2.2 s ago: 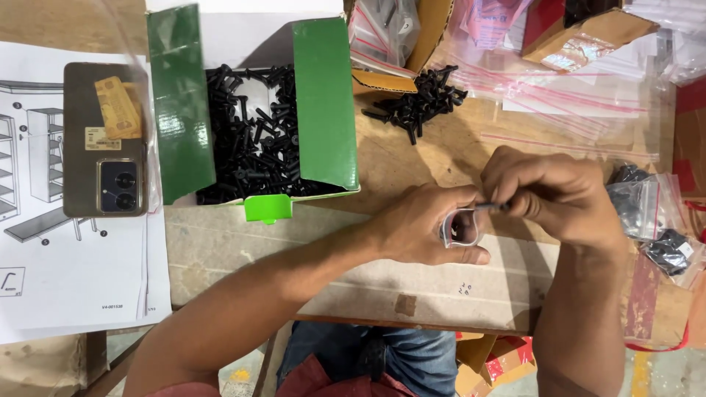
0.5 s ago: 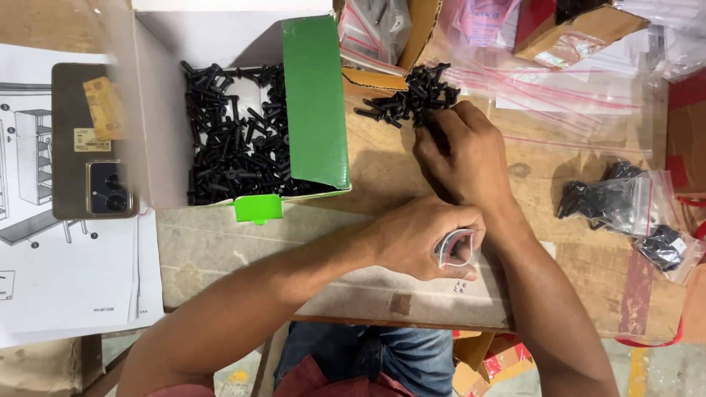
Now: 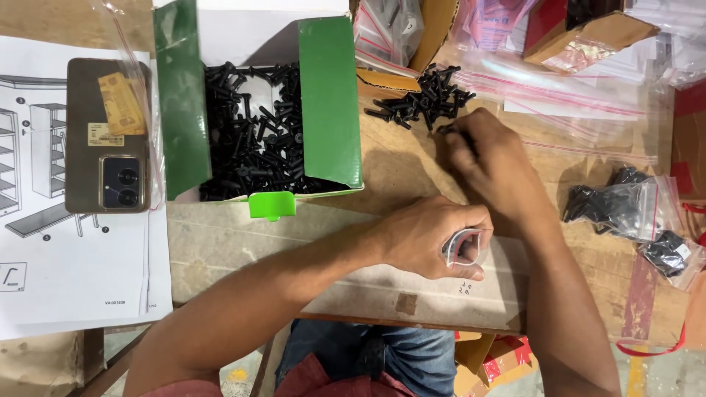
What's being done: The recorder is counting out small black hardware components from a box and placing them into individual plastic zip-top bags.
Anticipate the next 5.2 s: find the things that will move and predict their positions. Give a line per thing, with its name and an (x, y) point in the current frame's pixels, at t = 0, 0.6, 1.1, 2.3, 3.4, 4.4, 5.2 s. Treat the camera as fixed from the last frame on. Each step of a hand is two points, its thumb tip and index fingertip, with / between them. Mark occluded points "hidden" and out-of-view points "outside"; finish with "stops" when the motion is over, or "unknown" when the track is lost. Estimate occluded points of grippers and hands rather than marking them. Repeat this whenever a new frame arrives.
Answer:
bunch of black screws: (455, 132) (476, 223) (468, 235) hidden hidden hidden hidden
bunch of black screws: hidden hidden hidden (462, 108) (501, 147) (477, 240) (467, 243)
left hand: (477, 283)/(472, 245) (486, 271)/(481, 225) (487, 274)/(491, 222) (481, 283)/(475, 240) (481, 280)/(475, 240) (480, 280)/(497, 219) (481, 280)/(500, 220)
right hand: (452, 142)/(454, 132) (496, 230)/(485, 201) (509, 242)/(477, 218) (463, 116)/(462, 89) (490, 158)/(490, 139) (487, 257)/(472, 232) (493, 258)/(476, 231)

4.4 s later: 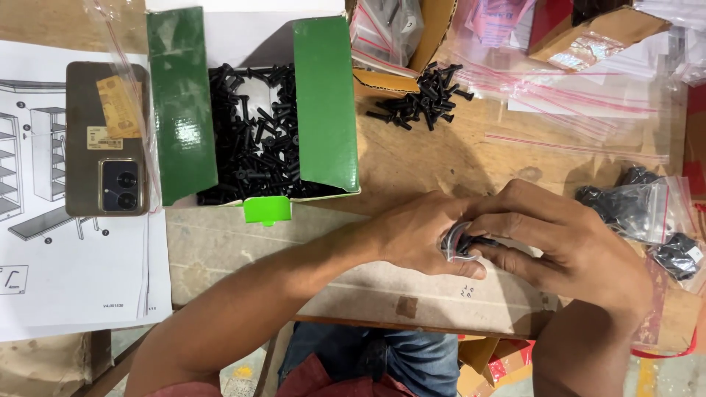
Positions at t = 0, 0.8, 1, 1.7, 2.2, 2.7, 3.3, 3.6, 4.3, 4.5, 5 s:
small clear zip bag of screws: (458, 241) (457, 242) (466, 242) (465, 244) (467, 243) (465, 243) (465, 241) (464, 241) (464, 238) (464, 233) (474, 181)
bunch of black screws: hidden hidden hidden (463, 118) (482, 137) (488, 126) (511, 175) (474, 240) hidden hidden hidden
left hand: (479, 280)/(498, 218) (480, 281)/(501, 219) (481, 285)/(479, 240) (479, 284)/(478, 239) (481, 286)/(479, 238) (480, 284)/(479, 237) (482, 283)/(479, 237) (480, 281)/(477, 240) (481, 280)/(480, 232) (479, 269)/(475, 219) (491, 212)/(478, 162)
right hand: (485, 258)/(470, 232) (492, 259)/(474, 231) (504, 183)/(504, 171) (454, 124)/(463, 113) (482, 146)/(488, 134) (486, 138)/(485, 122) (512, 172)/(511, 160) (501, 243)/(473, 227) (496, 244)/(483, 225) (498, 242)/(482, 219) (511, 192)/(508, 173)

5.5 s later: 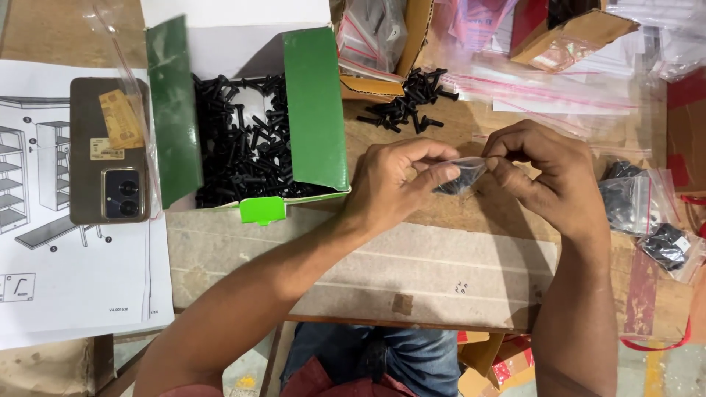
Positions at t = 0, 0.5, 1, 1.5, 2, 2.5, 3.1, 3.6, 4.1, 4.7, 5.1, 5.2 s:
small clear zip bag of screws: (460, 175) (448, 176) (449, 181) (445, 186) (446, 187) (446, 187) (447, 186) (443, 186) (450, 185) stops
left hand: (456, 174)/(456, 156) (444, 159)/(441, 157) (464, 188)/(461, 160) (452, 172)/(444, 147) (454, 177)/(443, 158) (456, 173)/(436, 163) (447, 168)/(426, 148) (447, 167)/(423, 148) (447, 169)/(425, 145) (451, 170)/(420, 155) (449, 171)/(412, 149) (449, 171)/(411, 152)
right hand: (492, 165)/(494, 157) (472, 185)/(475, 166) (475, 186)/(473, 171) (474, 189)/(472, 170) (477, 186)/(471, 157) (473, 185)/(471, 172) (469, 186)/(466, 169) (470, 188)/(466, 169) (477, 187)/(474, 173) (470, 191)/(465, 173) stops

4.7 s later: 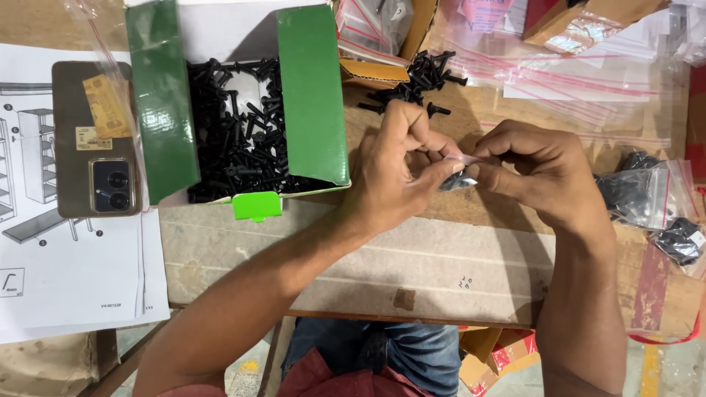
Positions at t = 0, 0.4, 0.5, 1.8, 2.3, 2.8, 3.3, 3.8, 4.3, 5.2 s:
small clear zip bag of screws: (459, 173) (462, 173) (462, 172) (454, 163) (452, 158) (459, 163) (451, 156) (464, 163) stops
left hand: (458, 156)/(425, 140) (457, 157)/(417, 133) (457, 157)/(416, 136) (457, 157)/(428, 138) (453, 147)/(423, 127) (453, 149)/(422, 133) (475, 181)/(452, 132) (464, 163)/(471, 153) (457, 159)/(470, 139) (458, 158)/(468, 145)
right hand: (478, 178)/(474, 159) (479, 174)/(480, 155) (478, 174)/(478, 157) (489, 171)/(478, 154) (489, 154)/(489, 149) (485, 161)/(481, 153) (472, 169)/(478, 157) (483, 154)/(488, 150) (487, 151)/(495, 153) (489, 152)/(494, 151)

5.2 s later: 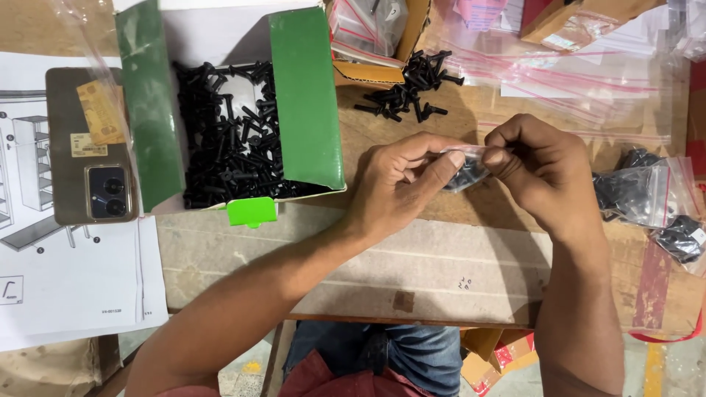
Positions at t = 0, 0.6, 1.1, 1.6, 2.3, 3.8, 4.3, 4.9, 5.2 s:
small clear zip bag of screws: (464, 168) (464, 176) (458, 168) (458, 156) (628, 179) (640, 190) stops
pink patterned plastic bag: (481, 13) (481, 13) (481, 13) (481, 13) (481, 13) (481, 13) outside outside outside
left hand: (456, 162)/(465, 148) (462, 170)/(466, 158) (477, 189)/(474, 156) (471, 186)/(461, 131) (468, 209)/(477, 150) (472, 234)/(487, 213) (463, 226)/(474, 209) (459, 219)/(457, 208) (460, 226)/(473, 204)
right hand: (487, 155)/(492, 154) (481, 177)/(487, 160) (489, 165)/(497, 159) (501, 156)/(500, 146) (673, 178)/(667, 190) (514, 229)/(504, 219) outside outside outside

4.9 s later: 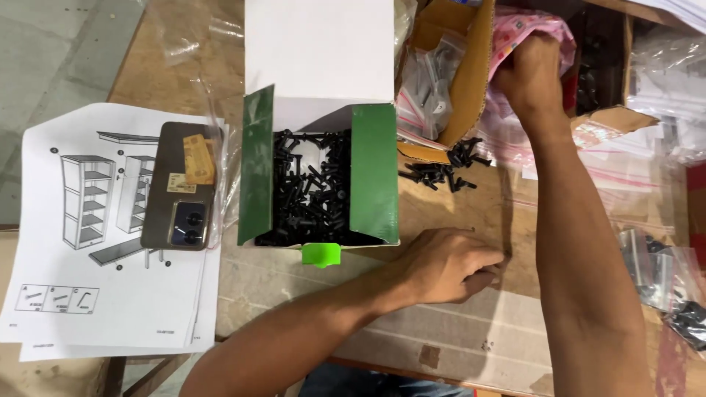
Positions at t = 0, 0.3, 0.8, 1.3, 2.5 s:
pink patterned plastic bag: (523, 50) (529, 53) (520, 72) (526, 72) (529, 87)
left hand: (490, 276)/(488, 267) (491, 282)/(503, 264) (489, 282)/(498, 269) (492, 283)/(500, 268) (499, 264)/(502, 247)
right hand: (504, 57)/(500, 49) (521, 46)/(516, 40) (513, 69)/(518, 59) (500, 83)/(502, 71) (603, 82)/(598, 80)

